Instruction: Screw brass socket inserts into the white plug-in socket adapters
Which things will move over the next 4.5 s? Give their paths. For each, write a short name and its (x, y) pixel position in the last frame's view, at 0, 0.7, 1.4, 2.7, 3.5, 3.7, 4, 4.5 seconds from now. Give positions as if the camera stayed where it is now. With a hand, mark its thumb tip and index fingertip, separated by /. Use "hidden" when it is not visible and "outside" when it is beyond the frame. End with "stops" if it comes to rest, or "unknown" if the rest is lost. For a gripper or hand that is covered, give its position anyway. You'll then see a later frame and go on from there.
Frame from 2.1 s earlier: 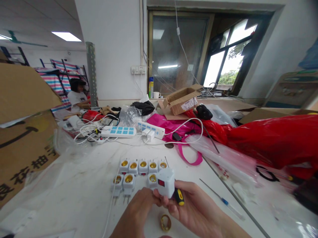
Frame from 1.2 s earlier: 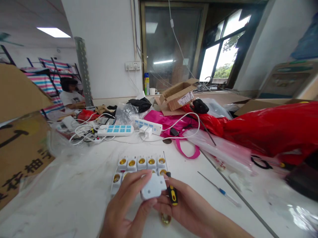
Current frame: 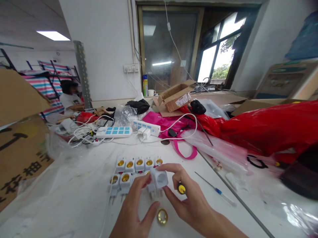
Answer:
white plug-in socket adapter: (158, 179) (169, 186) (170, 199) (174, 210) stops
brass socket insert: (162, 216) (161, 218) (154, 213) (163, 216) (162, 212) (161, 209) (158, 203) (156, 200)
black and yellow screwdriver: (181, 188) (183, 176) (174, 184) (183, 201) (186, 198) (187, 197) (188, 195) (187, 203)
left hand: (153, 200)/(150, 178) (160, 225)/(167, 209) (154, 220)/(159, 203) (165, 227)/(169, 215) (162, 219)/(167, 211) (162, 216)/(165, 210) (158, 209)/(161, 203) (156, 205)/(160, 199)
right hand: (166, 186)/(172, 190) (172, 195)/(176, 182) (178, 209)/(168, 190) (173, 203)/(179, 205) (174, 200)/(179, 202) (175, 200)/(180, 201) (178, 195)/(182, 197) (177, 207)/(180, 202)

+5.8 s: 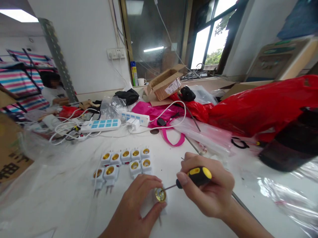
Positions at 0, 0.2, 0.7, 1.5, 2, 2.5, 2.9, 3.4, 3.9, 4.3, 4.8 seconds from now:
brass socket insert: (160, 194) (160, 191) (161, 189) (161, 189) (159, 191) (158, 198) (158, 202) stops
black and yellow screwdriver: (190, 178) (190, 176) (185, 173) (183, 173) (182, 172) (179, 177) (176, 180) (176, 189) (174, 192) stops
left hand: (158, 199)/(163, 188) (160, 196)/(163, 185) (160, 194)/(167, 184) (160, 196)/(168, 182) (158, 198)/(163, 182) (157, 207)/(159, 202) (157, 213)/(160, 205) (160, 215)/(160, 205) stops
right hand: (177, 174)/(185, 182) (176, 172)/(185, 179) (172, 169)/(180, 176) (170, 169)/(178, 175) (170, 168)/(177, 175) (168, 173)/(174, 180) (165, 177)/(171, 183) (165, 185)/(170, 191) (164, 185)/(167, 192) (163, 187)/(168, 195) (162, 185)/(167, 192)

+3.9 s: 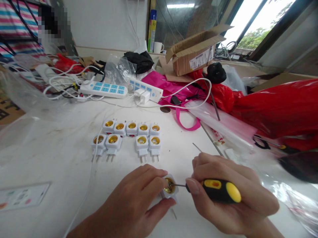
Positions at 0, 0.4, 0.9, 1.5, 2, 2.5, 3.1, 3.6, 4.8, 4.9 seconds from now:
white plug-in socket adapter: (169, 189) (170, 189) (170, 190) (165, 196) (163, 199) (166, 204) stops
brass socket insert: (169, 185) (169, 185) (169, 186) (166, 191) (165, 196) stops
black and yellow screwdriver: (208, 188) (207, 191) (205, 189) (212, 181) (208, 168) (216, 165) (217, 167) (222, 176) (206, 193) (206, 192)
left hand: (169, 196)/(174, 189) (170, 197)/(172, 190) (170, 199)/(173, 190) (159, 200)/(171, 188) (163, 201)/(171, 189) (161, 188)/(166, 191) (160, 185)/(168, 189) (163, 189)/(170, 192) (168, 188)/(176, 196) (167, 188)/(176, 196)
right hand: (187, 173)/(198, 186) (186, 175)/(196, 188) (184, 172)/(195, 185) (195, 165)/(206, 180) (198, 152)/(202, 168) (208, 149)/(207, 163) (207, 154)/(210, 167) (207, 163)/(210, 173) (181, 180)/(197, 192) (181, 180)/(197, 191)

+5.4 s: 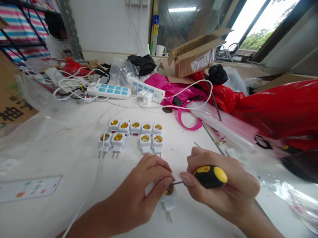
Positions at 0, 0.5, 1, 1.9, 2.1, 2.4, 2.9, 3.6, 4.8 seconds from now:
black and yellow screwdriver: (201, 178) (200, 177) (199, 176) (194, 170) (193, 168) (194, 168) (195, 169) (191, 168) (190, 167)
left hand: (169, 181)/(177, 188) (169, 182)/(176, 189) (169, 181)/(177, 189) (169, 180)/(173, 192) (168, 180)/(174, 189) (173, 182)/(175, 186) (174, 183)/(176, 188) (174, 182)/(176, 188) (178, 205)/(182, 186)
right hand: (179, 168)/(193, 177) (177, 168)/(190, 177) (176, 167)/(192, 179) (171, 163)/(188, 173) (173, 161)/(188, 171) (172, 162)/(190, 174) (173, 163)/(191, 174) (172, 176)/(178, 166) (177, 178)/(181, 160)

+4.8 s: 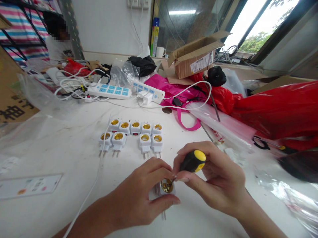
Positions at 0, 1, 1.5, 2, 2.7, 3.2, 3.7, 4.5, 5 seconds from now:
black and yellow screwdriver: (189, 165) (184, 164) (181, 166) (185, 168) (187, 167) (184, 161) (184, 165) (187, 170) (180, 169)
right hand: (176, 175)/(180, 158) (179, 173)/(181, 146) (180, 179)/(181, 149) (186, 175)/(190, 149) (182, 179)/(192, 157) (193, 166)/(187, 145) (197, 165)/(185, 150) (183, 183)/(190, 160) (180, 179)/(185, 160)

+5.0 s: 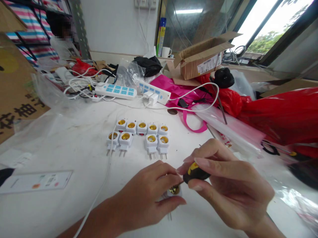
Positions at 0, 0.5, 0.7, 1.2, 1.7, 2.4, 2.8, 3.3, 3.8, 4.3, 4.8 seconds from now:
white plug-in socket adapter: (173, 192) (173, 193) (172, 194) (167, 192) (164, 193) (165, 193) (166, 193) (166, 191) (166, 192) (167, 193) (169, 194)
brass socket insert: (174, 189) (174, 190) (174, 190) (169, 188) (167, 188) (167, 188) (168, 189) (168, 187) (168, 188) (169, 190) (170, 190)
black and yellow screwdriver: (193, 174) (197, 172) (195, 175) (186, 175) (189, 192) (189, 189) (189, 179) (186, 175) (193, 180) (190, 190) (204, 195)
left hand: (186, 205)/(186, 189) (185, 203)/(187, 187) (185, 205)/(184, 188) (180, 203)/(177, 191) (179, 204)/(176, 189) (180, 206)/(176, 188) (178, 204)/(176, 190) (178, 205)/(175, 187) (177, 204)/(178, 187) (180, 208)/(175, 192) (181, 206)/(181, 189)
right hand: (192, 183)/(202, 166) (187, 179)/(199, 163) (201, 175)/(196, 156) (179, 175)/(184, 157) (190, 194)/(188, 178) (183, 196)/(191, 180) (179, 181)/(179, 166) (187, 178)/(176, 158) (179, 185)/(178, 165) (179, 201)/(180, 180) (193, 200)/(200, 182)

